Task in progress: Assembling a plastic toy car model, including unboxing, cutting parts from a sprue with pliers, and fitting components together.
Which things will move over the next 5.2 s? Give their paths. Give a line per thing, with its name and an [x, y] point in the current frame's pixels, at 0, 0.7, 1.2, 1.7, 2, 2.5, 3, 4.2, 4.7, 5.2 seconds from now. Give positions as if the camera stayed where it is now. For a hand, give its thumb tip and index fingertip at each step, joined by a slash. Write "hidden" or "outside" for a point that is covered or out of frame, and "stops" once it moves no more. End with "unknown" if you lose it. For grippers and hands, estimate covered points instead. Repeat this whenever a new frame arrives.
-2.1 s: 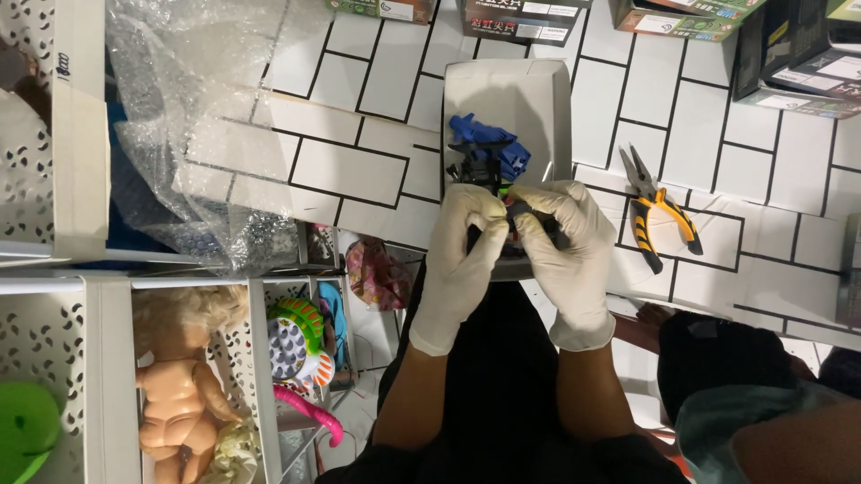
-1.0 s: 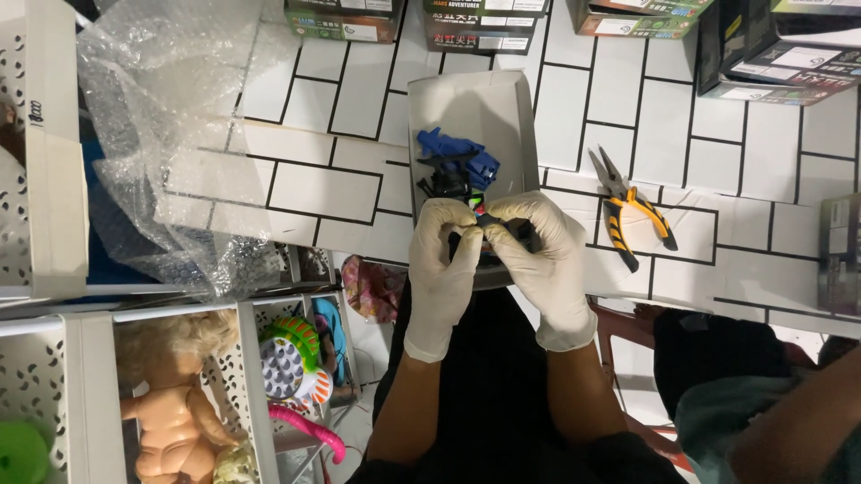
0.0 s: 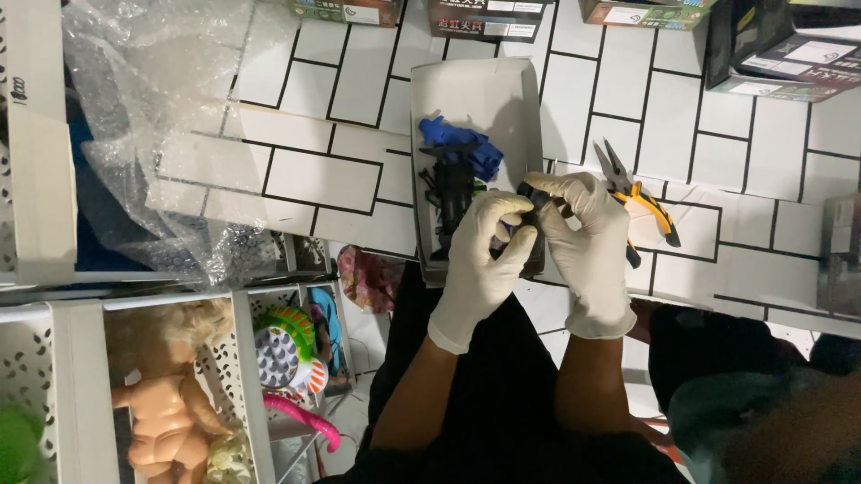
small black toy wheel: [530, 199] [533, 201] [479, 218] [325, 245] [399, 224] [479, 229] [489, 219] hidden hidden hidden
left hand: [533, 227]/[528, 210] [525, 226]/[525, 203] [492, 225]/[479, 207] [354, 243]/[323, 222] [419, 228]/[409, 192] [478, 251]/[483, 188] [490, 234]/[477, 227] [436, 204]/[436, 203] [432, 205]/[436, 184] [441, 209]/[453, 198]
right hand: [530, 186]/[531, 181] [557, 183]/[542, 175] [485, 213]/[485, 210] [526, 201]/[528, 210] [534, 189]/[532, 178] [480, 227]/[482, 216] [488, 219]/[500, 211] [544, 190]/[523, 182] [481, 212]/[491, 192] [476, 197]/[484, 203]

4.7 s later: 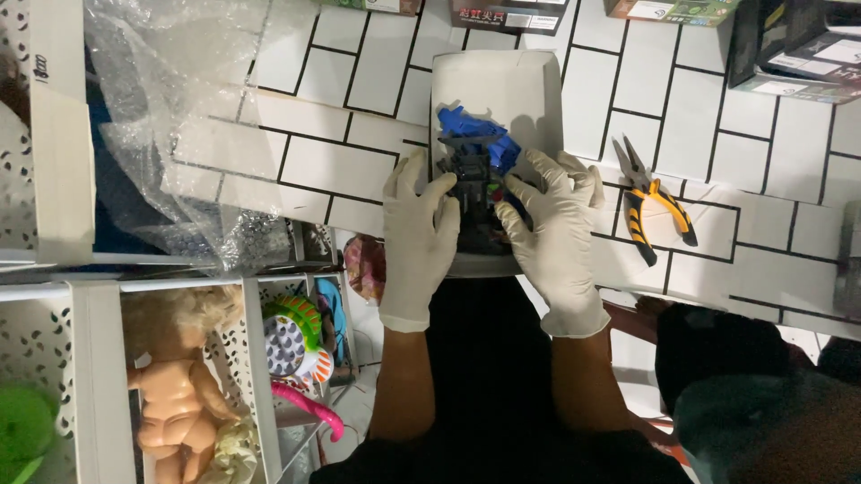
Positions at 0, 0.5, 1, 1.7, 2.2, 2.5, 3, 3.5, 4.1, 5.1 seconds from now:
black toy car chassis: [474, 191] [473, 199] [487, 209] [538, 216] [503, 229] [496, 230] [509, 230] [496, 231] [503, 231] [468, 223]
left hand: [452, 197]/[455, 176] [461, 201]/[473, 190] [499, 217]/[491, 210] [514, 293]/[525, 213] [494, 237]/[517, 176] [488, 228]/[508, 184] [505, 232]/[510, 177] [522, 254]/[495, 166] [523, 266]/[505, 172] [499, 244]/[473, 151]
right hand: [499, 206]/[510, 186] [494, 191]/[503, 197] [507, 202]/[515, 203] [578, 176]/[594, 166] [529, 194]/[536, 176] [525, 188]/[525, 174] [509, 202]/[524, 191] [501, 198]/[505, 189] [503, 193]/[505, 188] [491, 188]/[492, 173]

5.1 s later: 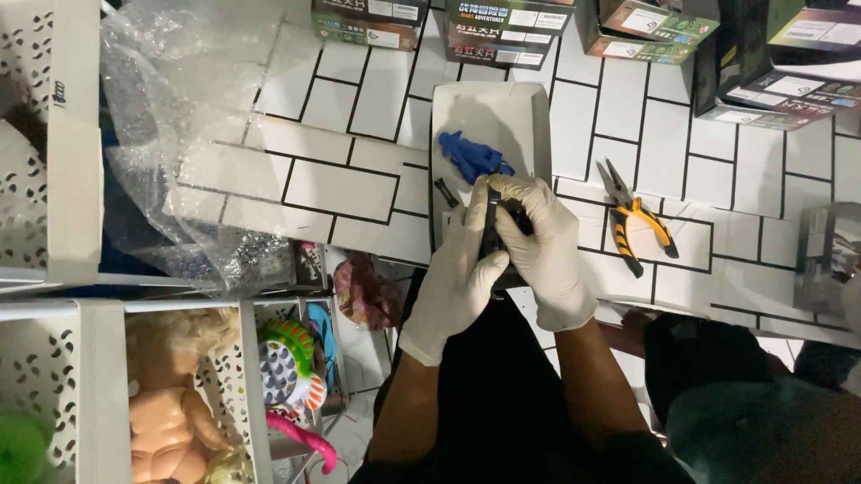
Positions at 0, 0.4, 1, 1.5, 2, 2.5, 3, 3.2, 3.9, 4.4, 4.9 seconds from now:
black toy car chassis: [490, 226] [494, 224] [493, 221] [497, 224] [481, 219] [456, 216] [467, 218] [470, 221] [448, 184] [450, 185] [466, 172]
blue toy car body shell: [474, 157] [474, 157] [474, 157] [474, 157] [474, 157] [474, 157] [474, 157] [474, 157] [474, 157] [499, 141] [506, 156]
left hand: [510, 250]/[479, 167] [513, 248]/[480, 163] [511, 241]/[484, 161] [523, 246]/[495, 178] [497, 244]/[481, 178] [463, 242]/[456, 178] [470, 241]/[485, 191] [482, 240]/[485, 182] [466, 211]/[438, 160] [466, 219]/[435, 167] [491, 193]/[472, 151]
right hand: [494, 201]/[496, 188] [501, 194]/[496, 181] [498, 196]/[503, 183] [508, 202]/[500, 187] [539, 177]/[525, 167] [525, 192]/[536, 170] [522, 191]/[525, 174] [503, 191]/[507, 189] [533, 190]/[535, 173] [503, 177]/[524, 128] [550, 203]/[561, 166]

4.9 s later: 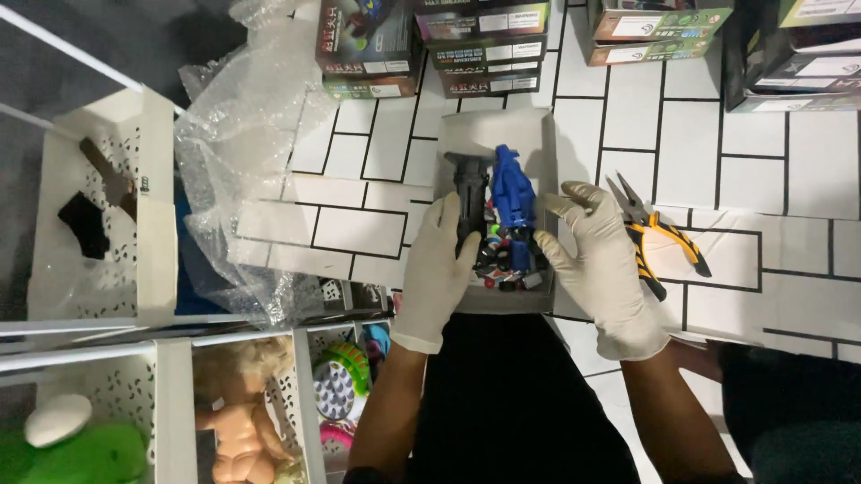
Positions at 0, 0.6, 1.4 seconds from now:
black toy car chassis: [470, 206] [474, 224] [474, 224]
left hand: [476, 230]/[457, 192] [445, 210]/[436, 202] [399, 205]/[402, 195]
right hand: [541, 233]/[546, 196] [544, 234]/[549, 204] [549, 228]/[564, 192]

